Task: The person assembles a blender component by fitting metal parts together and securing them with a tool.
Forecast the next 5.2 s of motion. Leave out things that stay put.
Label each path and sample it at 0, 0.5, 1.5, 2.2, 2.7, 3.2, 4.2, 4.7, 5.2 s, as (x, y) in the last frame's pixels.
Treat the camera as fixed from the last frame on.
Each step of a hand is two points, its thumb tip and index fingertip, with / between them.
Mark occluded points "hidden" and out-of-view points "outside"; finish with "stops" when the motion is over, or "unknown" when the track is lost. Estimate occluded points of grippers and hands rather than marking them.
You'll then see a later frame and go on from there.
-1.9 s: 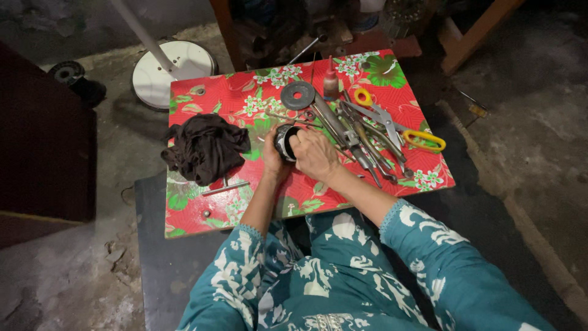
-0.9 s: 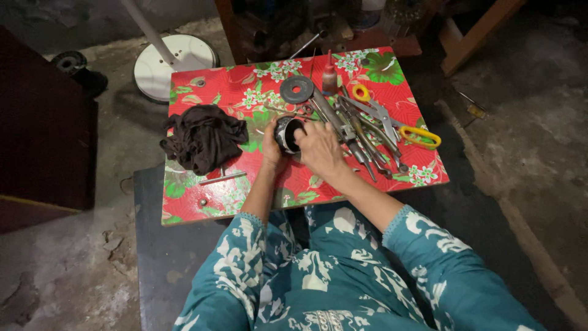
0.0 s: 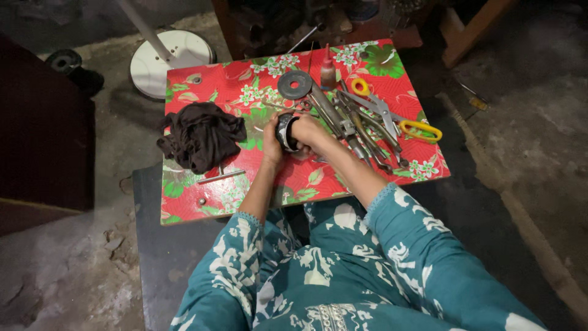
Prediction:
left hand: (275, 119)/(290, 112) (271, 117)/(287, 111) (274, 118)/(290, 112) (272, 117)/(288, 112) (261, 115)/(289, 108) (263, 117)/(291, 110) (265, 115)/(289, 109) (268, 117)/(289, 112) (270, 117)/(290, 113)
right hand: (295, 127)/(297, 131) (298, 142)/(297, 137) (298, 134)/(298, 141) (293, 131)/(299, 132) (322, 118)/(325, 127) (314, 124)/(319, 129) (311, 133)/(311, 126) (293, 141)/(292, 140) (294, 145)/(293, 144)

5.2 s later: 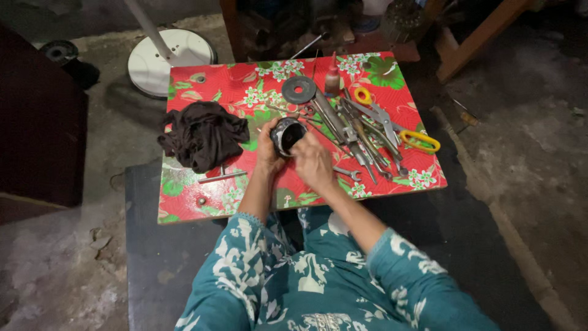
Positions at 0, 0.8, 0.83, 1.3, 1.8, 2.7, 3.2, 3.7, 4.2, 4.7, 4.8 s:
round black and metal blender base: (288, 137) (288, 137) (289, 136) (293, 130) (298, 130) (303, 132) stops
left hand: (274, 121)/(293, 118) (271, 123)/(287, 115) (272, 123)/(287, 115) (283, 124)/(291, 114) (289, 126)/(293, 115) (316, 124)/(305, 124) (308, 123)/(307, 127) (308, 126)/(306, 138) (301, 133)/(300, 140) (299, 133)/(298, 125) (307, 146)/(288, 111)
right hand: (297, 149)/(296, 148) (311, 130)/(311, 129) (314, 127)/(314, 127) (301, 137)/(301, 132) (306, 141)/(303, 122) (322, 134)/(329, 114) (321, 135)/(315, 131) (319, 131)/(312, 130) (312, 163)/(318, 123) (329, 137)/(330, 126) (336, 127)/(338, 120)

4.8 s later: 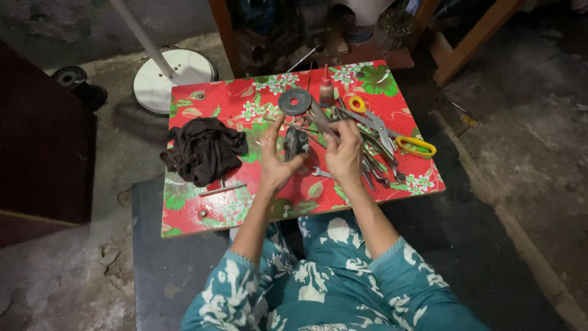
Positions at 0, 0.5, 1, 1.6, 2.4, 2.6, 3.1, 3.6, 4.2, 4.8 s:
left hand: (301, 156)/(281, 123) (307, 142)/(290, 120) (305, 141)/(289, 121) (305, 141)/(287, 121) (303, 142)/(286, 122) (308, 144)/(286, 121) (311, 149)/(287, 122) (309, 144)/(286, 119) (306, 163)/(291, 119) (300, 149)/(285, 126)
right hand: (330, 137)/(330, 129) (300, 135)/(297, 125) (277, 139)/(296, 118) (276, 171)/(300, 129) (275, 144)/(293, 120) (275, 177)/(303, 134) (277, 180)/(305, 135) (275, 179)/(304, 135) (298, 126)/(290, 121) (278, 157)/(292, 127)

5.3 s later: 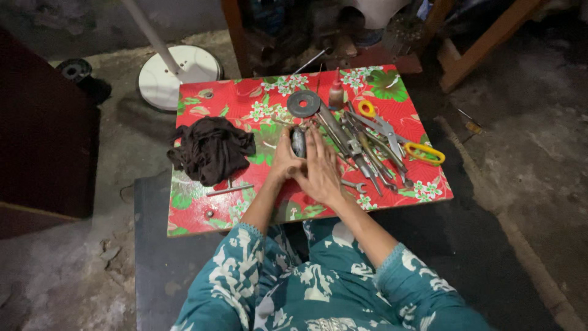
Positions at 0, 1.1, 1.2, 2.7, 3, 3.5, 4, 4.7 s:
round black and metal blender base: (299, 143) (334, 109) (342, 103) (300, 143) stops
left hand: (311, 157)/(294, 126) (326, 138)/(309, 111) (325, 140)/(308, 113) (312, 157)/(278, 117) stops
right hand: (287, 169)/(311, 131) (292, 130)/(311, 96) (315, 133)/(339, 94) (313, 148)/(305, 137) (318, 156)/(309, 145) (322, 159)/(312, 147) (323, 157)/(312, 146) (312, 145)/(307, 135)

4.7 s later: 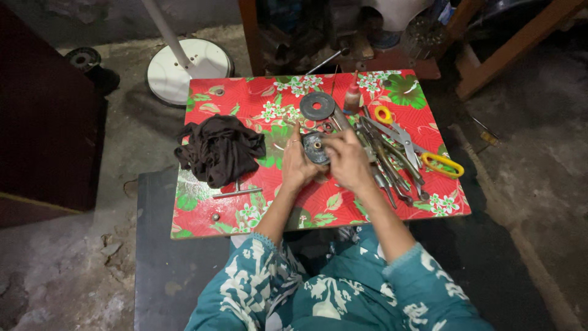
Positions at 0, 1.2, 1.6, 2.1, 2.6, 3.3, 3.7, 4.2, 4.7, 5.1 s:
left hand: (325, 166)/(293, 121) (319, 151)/(294, 120) (330, 157)/(301, 111) (306, 148)/(297, 127) (303, 144)/(302, 130) (301, 153)/(299, 132) stops

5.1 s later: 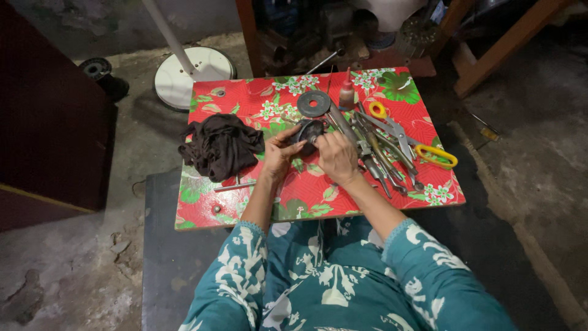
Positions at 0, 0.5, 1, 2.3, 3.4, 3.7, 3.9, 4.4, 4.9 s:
small metal spanner: (317, 139) hidden hidden (321, 143) (321, 151) (321, 153) hidden hidden hidden
left hand: (301, 147)/(298, 128) (301, 130)/(302, 118) stops

